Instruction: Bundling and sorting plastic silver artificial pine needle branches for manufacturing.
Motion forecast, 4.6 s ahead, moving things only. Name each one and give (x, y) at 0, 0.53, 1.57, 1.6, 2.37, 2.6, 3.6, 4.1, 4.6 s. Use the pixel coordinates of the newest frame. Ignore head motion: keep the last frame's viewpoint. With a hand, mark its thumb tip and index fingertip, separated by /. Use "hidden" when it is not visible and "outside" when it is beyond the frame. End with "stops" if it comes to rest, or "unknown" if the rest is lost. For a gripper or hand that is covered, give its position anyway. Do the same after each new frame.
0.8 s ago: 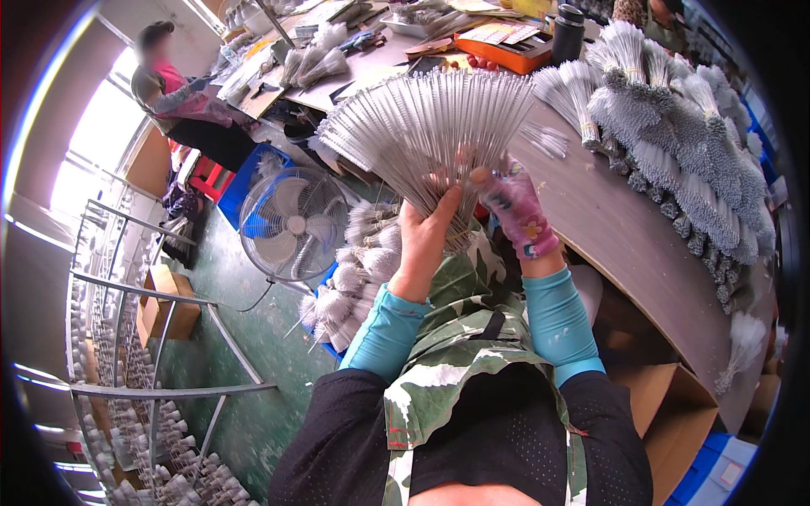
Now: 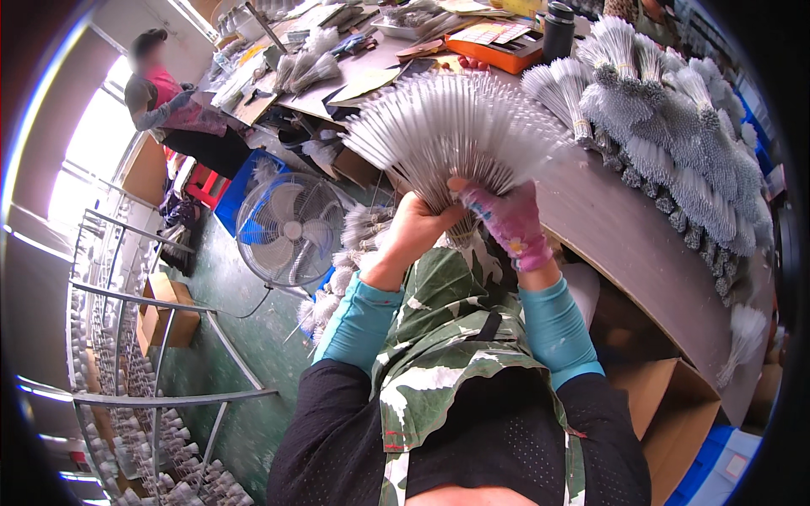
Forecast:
fanned bundle of silver bristled wires: (453, 142) (479, 144) (477, 145) (477, 145) (603, 256) (664, 304) (624, 425) hidden hidden
left hand: (467, 209)/(470, 188) (471, 194)/(470, 164) (479, 206)/(475, 175) (480, 206)/(475, 175) (553, 328)/(575, 286) (588, 355)/(625, 299) (529, 305)/(544, 277) (546, 295)/(555, 279) (539, 286)/(546, 273)
right hand: (464, 174)/(468, 164) (491, 159)/(500, 153) (489, 168)/(506, 152) (489, 167)/(506, 154) (595, 291)/(598, 265) (655, 320)/(652, 304) (620, 420)/(616, 423) (688, 409)/(687, 408) (738, 172)/(739, 174)

